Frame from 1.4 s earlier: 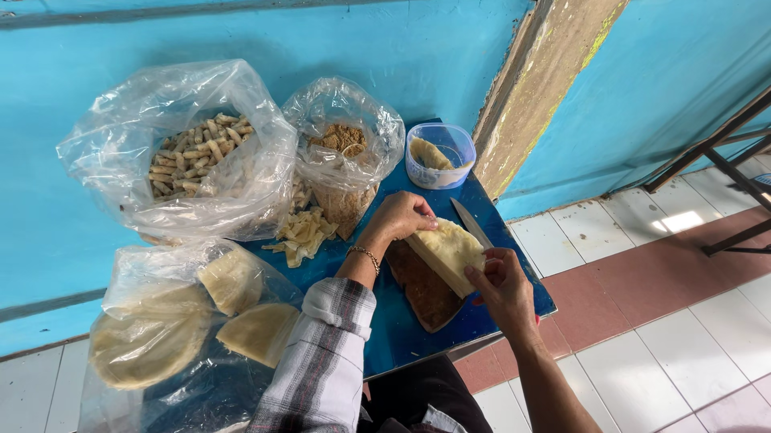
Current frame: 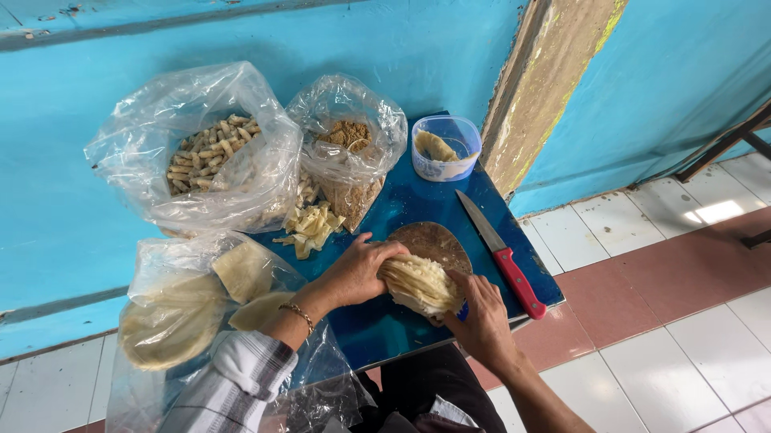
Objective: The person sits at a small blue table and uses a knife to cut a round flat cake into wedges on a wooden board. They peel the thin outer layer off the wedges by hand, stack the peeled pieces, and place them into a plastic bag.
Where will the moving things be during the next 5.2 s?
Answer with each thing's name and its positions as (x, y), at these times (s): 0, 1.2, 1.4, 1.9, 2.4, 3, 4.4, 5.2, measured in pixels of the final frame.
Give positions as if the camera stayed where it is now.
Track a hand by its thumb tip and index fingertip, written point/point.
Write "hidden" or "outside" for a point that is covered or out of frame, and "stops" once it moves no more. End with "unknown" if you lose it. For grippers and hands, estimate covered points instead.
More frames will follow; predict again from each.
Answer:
red-handled knife: (501, 253) (501, 253) (501, 244) (472, 267) (451, 267) (452, 267) (460, 266) (441, 244)
cut stack of pastry sheets: (422, 285) (437, 254) (439, 255) (434, 256) (435, 257) (434, 258) (440, 260) (439, 262)
left hand: (392, 285)/(408, 255) (428, 291)/(414, 230) (426, 295)/(414, 231) (427, 266)/(400, 242) (425, 269)/(401, 246) (411, 269)/(402, 248) (417, 279)/(440, 252) (419, 281)/(443, 255)
right hand: (447, 314)/(452, 271) (458, 274)/(458, 229) (482, 283)/(499, 245) (474, 313)/(473, 274) (464, 333)/(451, 280) (467, 338)/(455, 283) (474, 349)/(453, 294) (466, 318)/(450, 266)

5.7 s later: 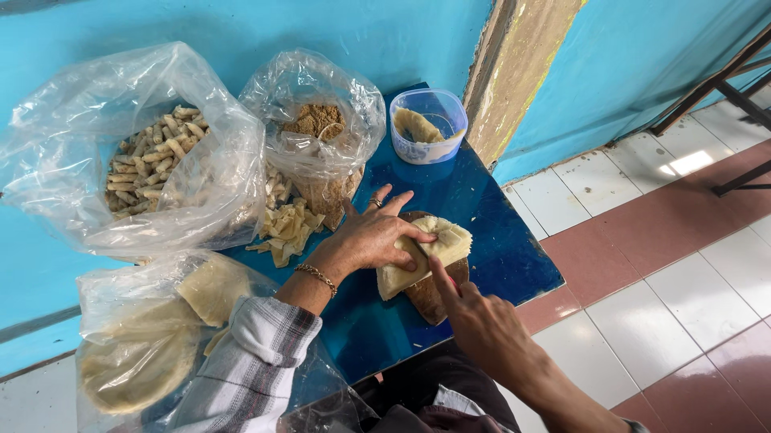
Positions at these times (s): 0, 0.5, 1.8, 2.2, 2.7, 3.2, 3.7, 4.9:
red-handled knife: (430, 261) (433, 264) (437, 255) (431, 246) (443, 263) (451, 276) (492, 284) (448, 251)
cut stack of pastry sheets: (428, 250) (428, 249) (431, 223) (426, 215) (442, 222) (447, 221) (425, 220) (414, 228)
left hand: (411, 275)/(430, 242) (411, 274)/(429, 242) (416, 241)/(436, 215) (424, 208)/(447, 186) (453, 206)/(456, 198) (456, 206)/(457, 202) (420, 203)/(389, 181) (389, 231)/(376, 247)
right hand: (455, 303)/(440, 254) (464, 307)/(440, 257) (456, 287)/(439, 238) (454, 280)/(438, 229) (475, 306)/(450, 253) (487, 325)/(462, 267) (518, 333)/(501, 273) (464, 290)/(451, 244)

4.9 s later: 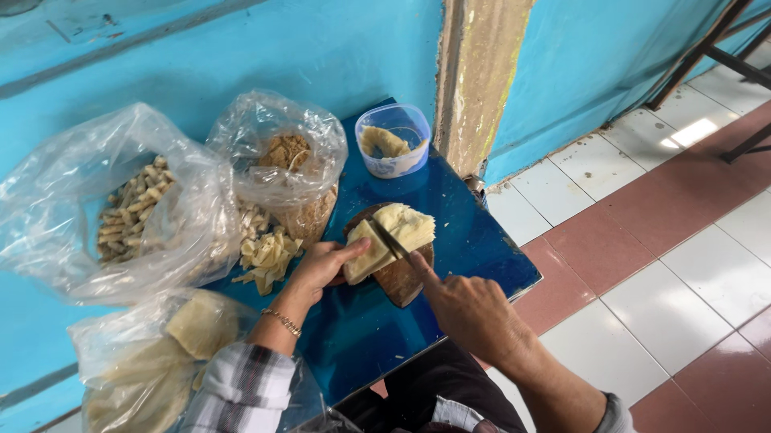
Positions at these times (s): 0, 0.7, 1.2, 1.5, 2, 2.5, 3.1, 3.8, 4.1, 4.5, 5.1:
red-handled knife: (407, 257) (392, 246) (504, 244) (457, 231) (445, 252) stops
cut stack of pastry sheets: (392, 237) (396, 233) (408, 220) (408, 220) (404, 218) (427, 275) outside outside outside (336, 424) (298, 396)
wedge of pastry sheets: hidden hidden (365, 241) (327, 249) (313, 325) outside outside outside outside (252, 417) (225, 386)
clear plastic bag: (175, 364) (175, 364) (175, 364) (175, 364) (175, 364) (175, 364) (175, 364) (175, 364) (202, 389) (209, 384) (212, 387)
left hand: (366, 243)/(358, 260) (372, 239)/(364, 254) (366, 233)/(364, 243) (321, 246)/(326, 237) (303, 330)/(304, 313) outside outside outside outside/(220, 411) (237, 422)/(205, 382) (221, 388)/(208, 358)
right hand: (439, 293)/(421, 250) (422, 284)/(403, 236) (507, 273)/(504, 230) (459, 238)/(466, 216) (395, 226)/(407, 188) (425, 282)/(425, 238) outside outside/(277, 418) outside/(301, 373) outside/(298, 359) (290, 398)/(283, 357)

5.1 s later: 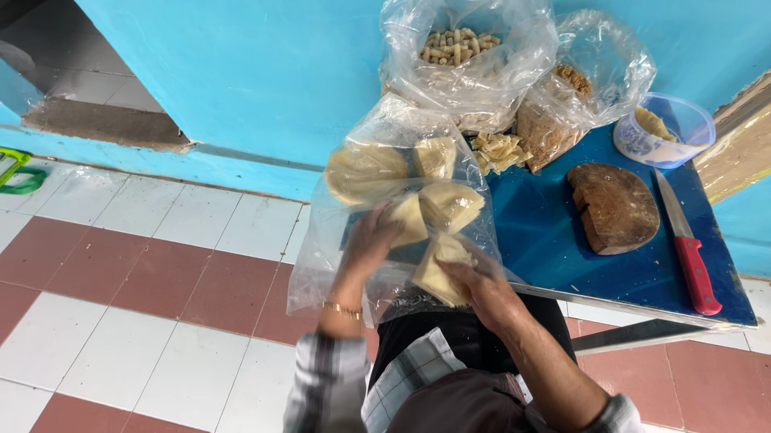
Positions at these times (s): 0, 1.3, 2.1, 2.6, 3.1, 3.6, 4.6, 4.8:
cut stack of pastry sheets: (443, 269) (412, 259) (402, 258) (408, 238) (415, 239) stops
wedge of pastry sheets: (407, 220) (401, 205) stops
round stack of pastry sheets: (366, 173) (366, 173) (366, 173) (366, 173) (365, 172) (349, 190) (433, 340) (491, 380)
left hand: (404, 219)/(402, 195) (386, 214)/(383, 197) (405, 285)/(393, 282) (393, 272)/(394, 266) (355, 164)/(326, 162) (335, 185)/(324, 175) (401, 354)/(399, 318) (454, 399)/(457, 348)
right hand: (446, 263)/(446, 236) (398, 251)/(397, 225) (408, 270)/(411, 237) (411, 279)/(396, 258) (410, 274)/(386, 249) (410, 259)/(387, 234) (476, 376)/(472, 351) (533, 406)/(520, 381)

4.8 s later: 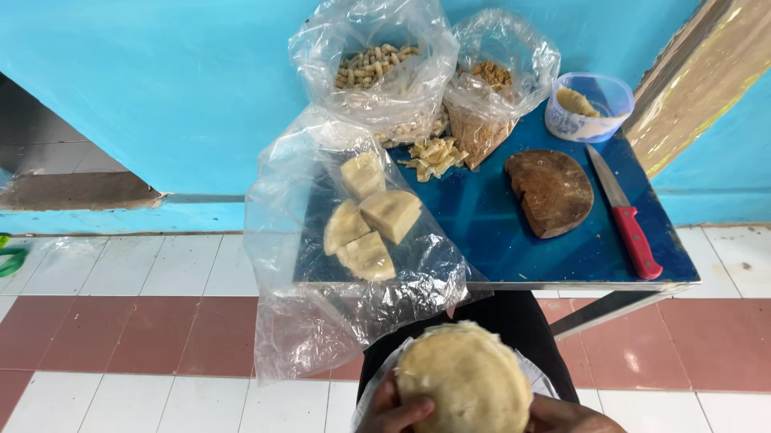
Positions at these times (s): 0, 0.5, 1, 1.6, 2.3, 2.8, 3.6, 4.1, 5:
cut stack of pastry sheets: (366, 257) (366, 257) (366, 257) (366, 262) (334, 225) (322, 221) stops
wedge of pastry sheets: (345, 225) (345, 225) (345, 225) (345, 228) (320, 203) (325, 187) stops
wedge of pastry sheets: (392, 213) (392, 213) (392, 213) (386, 216) (367, 196) (369, 207) stops
round stack of pastry sheets: (463, 379) (511, 212) (488, 218) stops
clear plastic bag: (349, 247) (349, 247) (357, 246) (351, 243) (357, 249) (367, 255) (352, 259) (356, 233) (342, 216)
left hand: (428, 405)/(429, 353) (461, 389)/(450, 365) (428, 323)/(444, 315) (426, 307)/(440, 312) (449, 332)/(455, 318) (413, 348)/(422, 341) (231, 299)/(221, 273) (305, 303)/(300, 293) (277, 254)/(267, 236)
right hand: (513, 396)/(500, 373) (524, 216)/(518, 216) (459, 347)/(441, 323) (365, 290)/(362, 224) (335, 217)/(321, 184) (361, 323)/(359, 257) (347, 204)/(359, 148) (424, 289)/(399, 258) (436, 254)/(420, 241)

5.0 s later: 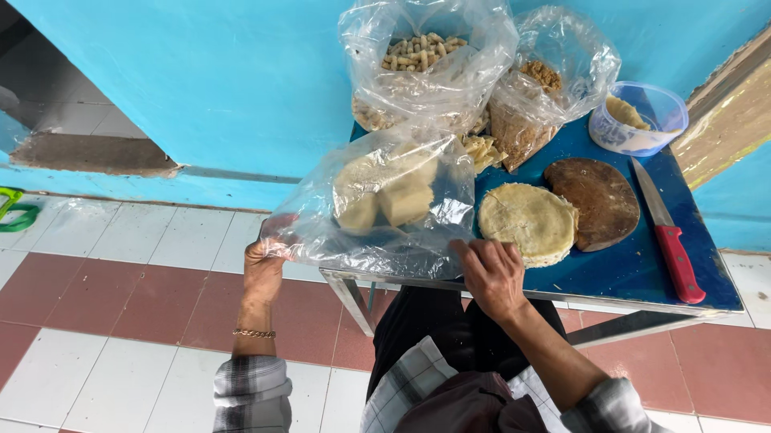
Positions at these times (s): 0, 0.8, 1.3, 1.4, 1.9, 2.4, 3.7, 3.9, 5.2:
round stack of pastry sheets: (528, 224) (528, 224) (528, 224) (528, 222) (519, 225) (503, 242) (500, 248) (497, 249) (483, 248)
thin pastry sheet: hidden hidden hidden hidden hidden hidden hidden (501, 247) (446, 205)
left hand: (304, 238)/(298, 219) (317, 215)/(303, 183) (484, 278)/(467, 242) (485, 268)/(476, 246) (488, 237)/(483, 230) (480, 272)/(464, 242) (503, 250)/(504, 227) (497, 247)/(500, 236) (444, 194)/(442, 192)
right hand: (465, 254)/(453, 240) (432, 299)/(425, 265) (522, 274)/(533, 234) (512, 270)/(516, 234) (507, 269)/(510, 253) (488, 290)/(500, 263) (507, 257)/(510, 210) (521, 263)/(522, 240) (490, 222)/(491, 211)

